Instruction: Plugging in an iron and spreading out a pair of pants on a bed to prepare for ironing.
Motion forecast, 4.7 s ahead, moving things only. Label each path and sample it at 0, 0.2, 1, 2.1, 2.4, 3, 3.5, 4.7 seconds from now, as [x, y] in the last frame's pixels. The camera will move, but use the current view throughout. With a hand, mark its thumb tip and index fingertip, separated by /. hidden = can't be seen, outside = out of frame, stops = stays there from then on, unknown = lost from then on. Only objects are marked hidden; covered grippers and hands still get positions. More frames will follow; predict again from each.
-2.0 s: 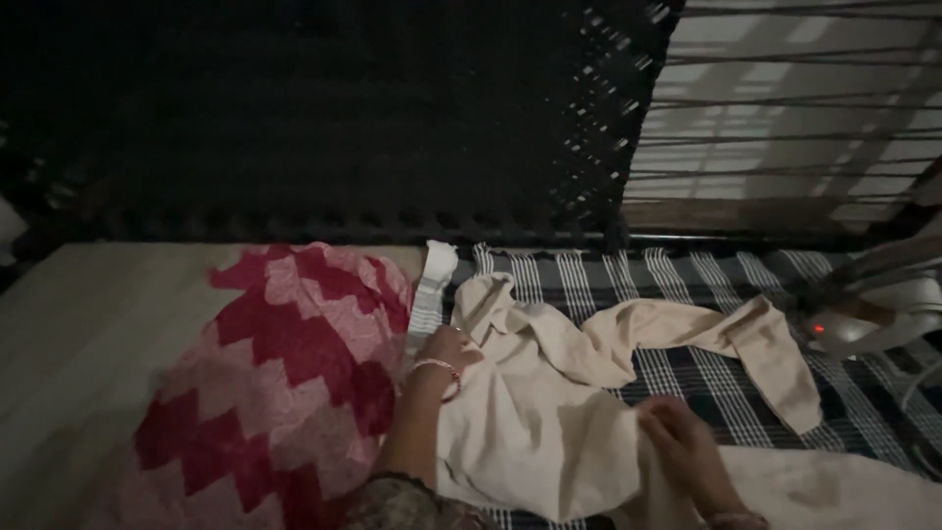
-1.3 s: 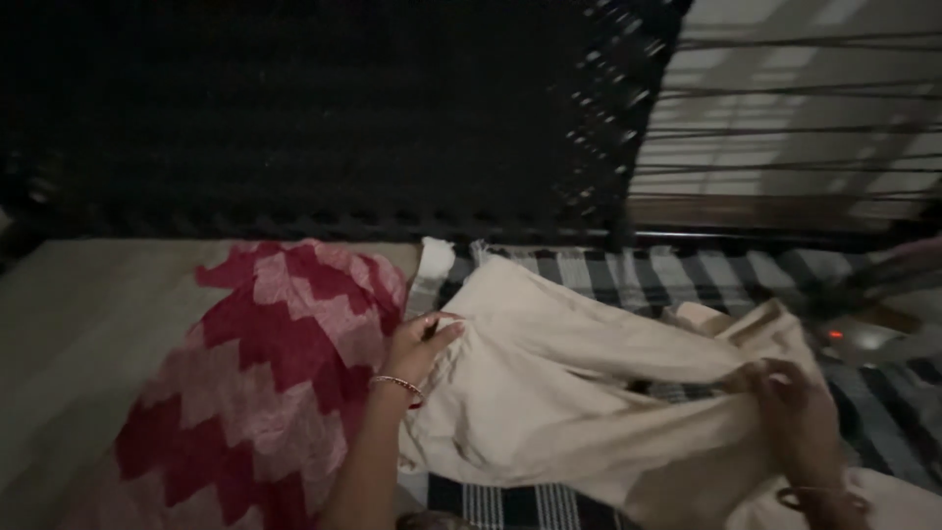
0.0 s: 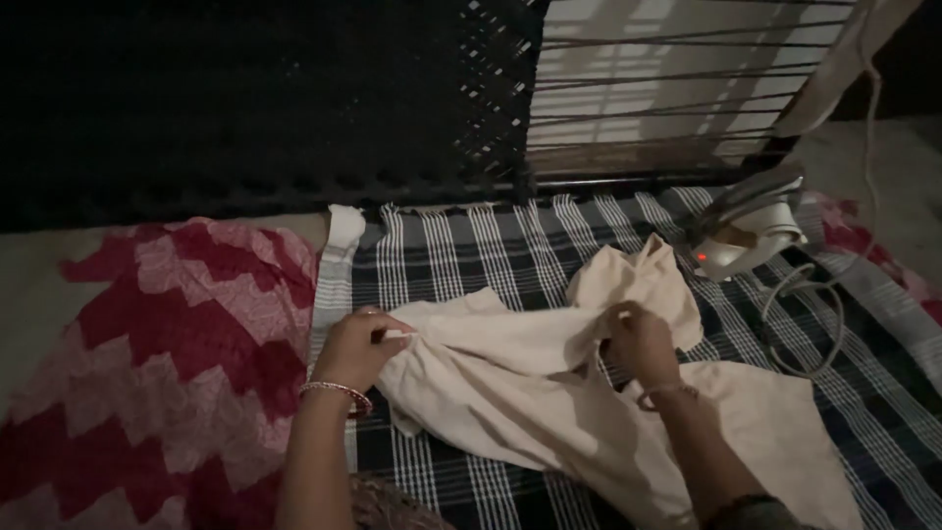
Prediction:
cream pants: [574, 397] [560, 384] [553, 377] [536, 408] [547, 401] [538, 400] [546, 391] [554, 364]
left hand: [407, 341]/[409, 334] [406, 325]/[409, 314] [419, 318]/[418, 309] [425, 305]/[429, 289] [424, 303]/[416, 290] [379, 271]/[375, 260] [398, 274]/[390, 264] [341, 252]/[330, 244]
right hand: [609, 318]/[612, 315] [580, 312]/[583, 287] [546, 334]/[545, 325] [475, 310]/[476, 295] [506, 307]/[508, 299] [538, 298]/[539, 293] [581, 300]/[587, 291] [607, 338]/[602, 342]

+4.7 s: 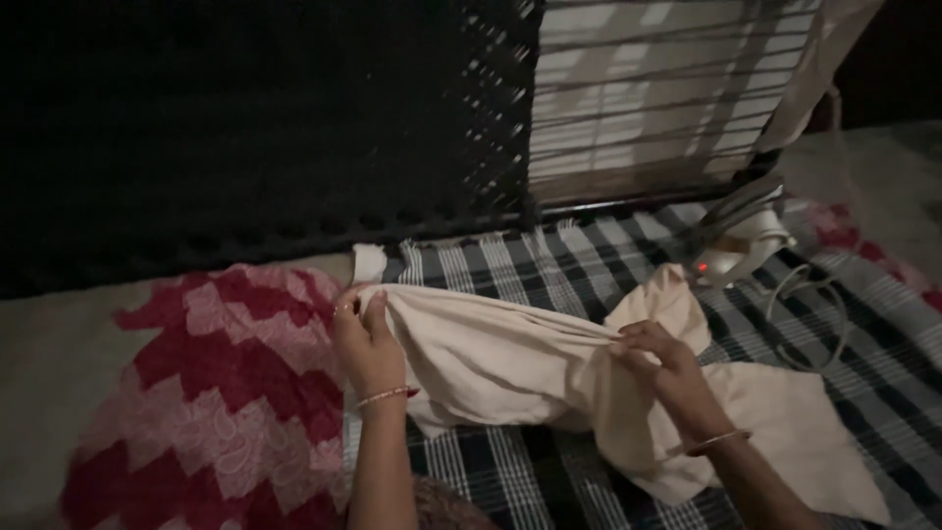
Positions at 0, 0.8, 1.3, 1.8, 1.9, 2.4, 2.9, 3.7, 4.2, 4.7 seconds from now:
cream pants: [574, 375] [598, 344] [593, 355] [605, 267] [565, 281] [584, 377] [570, 363] [567, 339] [576, 332] [589, 353]
left hand: [377, 294]/[367, 288] [448, 222]/[442, 219] [455, 254]/[448, 265] [409, 233]/[415, 228] [405, 288]/[412, 284] [395, 376]/[398, 368] [571, 465]/[568, 422] [515, 343]/[507, 341] [496, 330]/[485, 327] [464, 327]/[460, 328]
right hand: [619, 349]/[615, 353] [731, 264]/[722, 268] [699, 261]/[694, 263] [659, 248]/[651, 240] [628, 308]/[613, 305] [578, 451]/[562, 444] [746, 476]/[754, 444] [744, 473]/[747, 471] outside outside

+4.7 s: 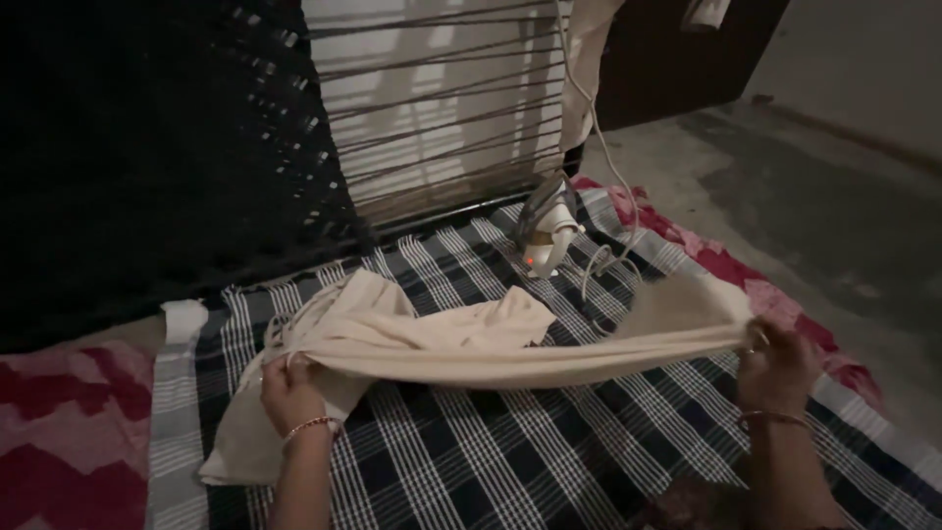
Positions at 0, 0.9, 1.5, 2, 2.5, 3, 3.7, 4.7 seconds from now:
cream pants: [427, 350] [426, 380] [438, 334] [434, 378] [441, 378] [443, 389] [435, 404] [458, 413]
left hand: [299, 356]/[298, 358] [305, 364]/[304, 360] [329, 349]/[330, 345] [381, 435]/[375, 435] [366, 443]/[362, 447] [404, 411]/[408, 397] [369, 367]/[370, 357] [341, 372]/[328, 351]
right hand: [780, 331]/[766, 323] [573, 384]/[558, 362] [742, 289]/[751, 277] [674, 386]/[690, 392] [717, 364]/[751, 360] [514, 405]/[486, 380] [476, 385]/[477, 369] [688, 334]/[699, 311]

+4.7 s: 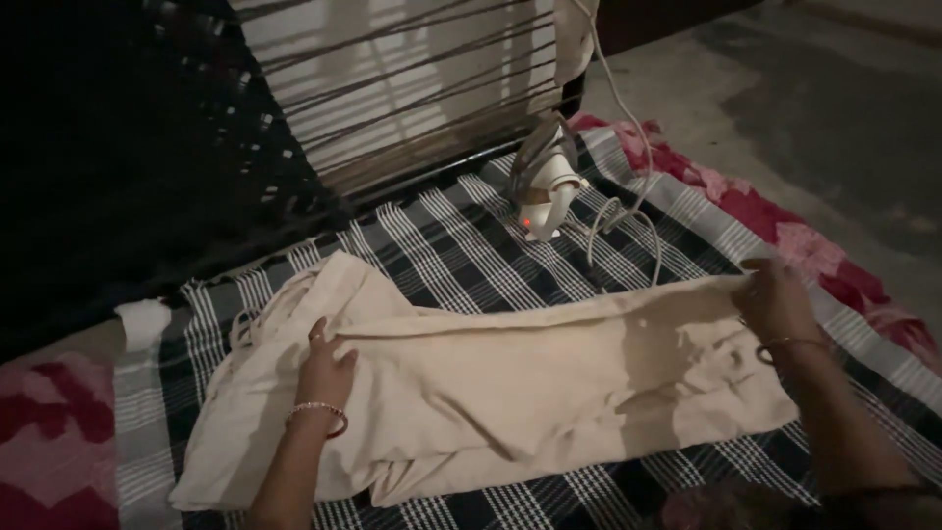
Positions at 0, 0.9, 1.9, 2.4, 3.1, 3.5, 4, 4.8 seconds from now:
cream pants: [471, 395] [481, 347] [483, 349] [483, 349] [483, 349] [480, 357] [465, 372] [458, 386]
left hand: [349, 348]/[334, 327] [457, 368]/[457, 368] unknown
right hand: [734, 292]/[747, 266] [677, 328]/[692, 298] [575, 191]/[589, 212] [556, 201]/[578, 206] [601, 299]/[607, 283] [694, 365]/[691, 349] [672, 374]/[662, 353] [755, 273]/[776, 257]

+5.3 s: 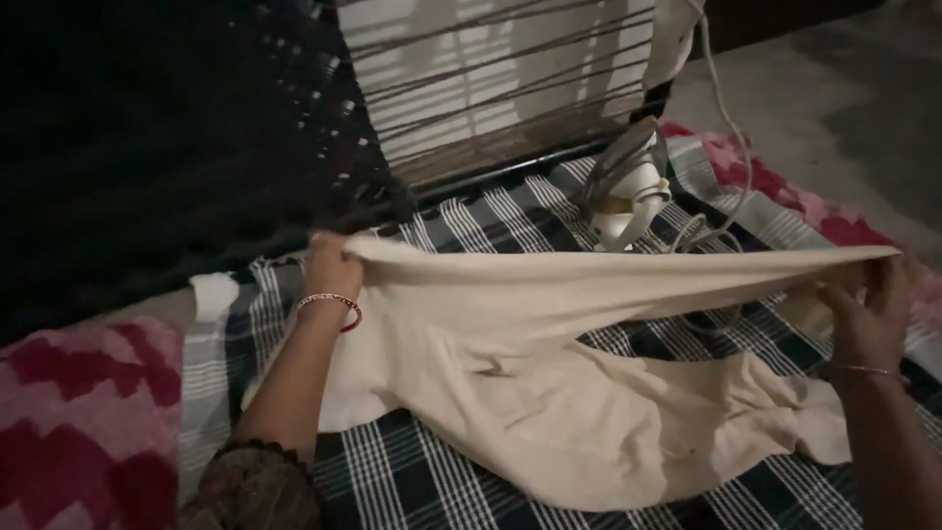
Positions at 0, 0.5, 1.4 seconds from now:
cream pants: [523, 353] [527, 325] [532, 307]
left hand: [355, 254]/[337, 236] [340, 316]/[296, 300] [227, 295]/[213, 313]
right hand: [818, 286]/[854, 253] [777, 351]/[779, 332] [874, 375]/[860, 350]

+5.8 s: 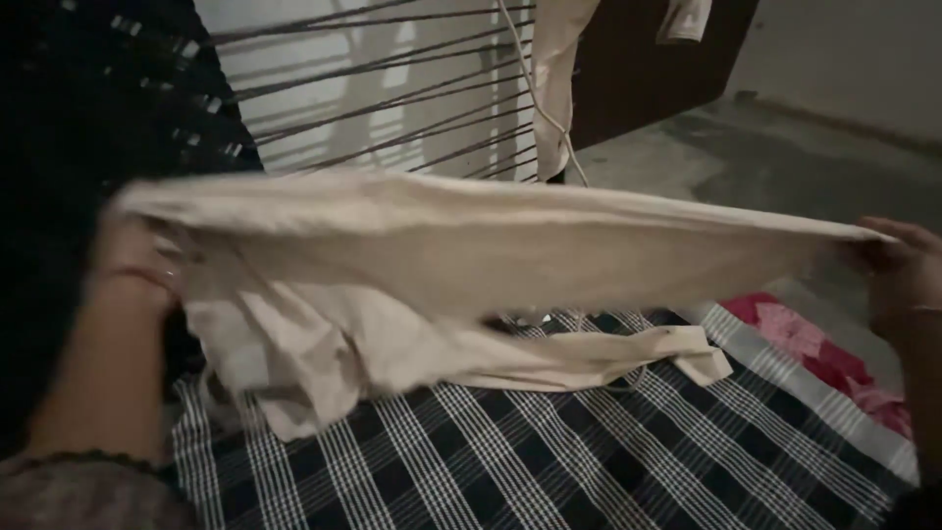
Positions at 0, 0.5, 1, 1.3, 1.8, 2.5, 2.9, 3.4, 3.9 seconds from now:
cream pants: [449, 280] [489, 340] [481, 406] [480, 446] [488, 440] [508, 440] [512, 407] stops
left hand: [149, 199]/[171, 197] [195, 399]/[231, 371] [159, 508]/[212, 474] [276, 485]/[312, 451] [528, 401]/[539, 391] [569, 421]/[569, 410] [599, 451]/[582, 412] [636, 451]/[613, 405] [547, 444]/[526, 403]
right hand: [880, 241]/[856, 231] [823, 379]/[820, 389] [852, 484]/[830, 478] [826, 458]/[807, 452] [743, 443]/[732, 417] [724, 451]/[720, 420] [742, 455]/[761, 428] [677, 465]/[691, 425] [601, 314]/[621, 289]

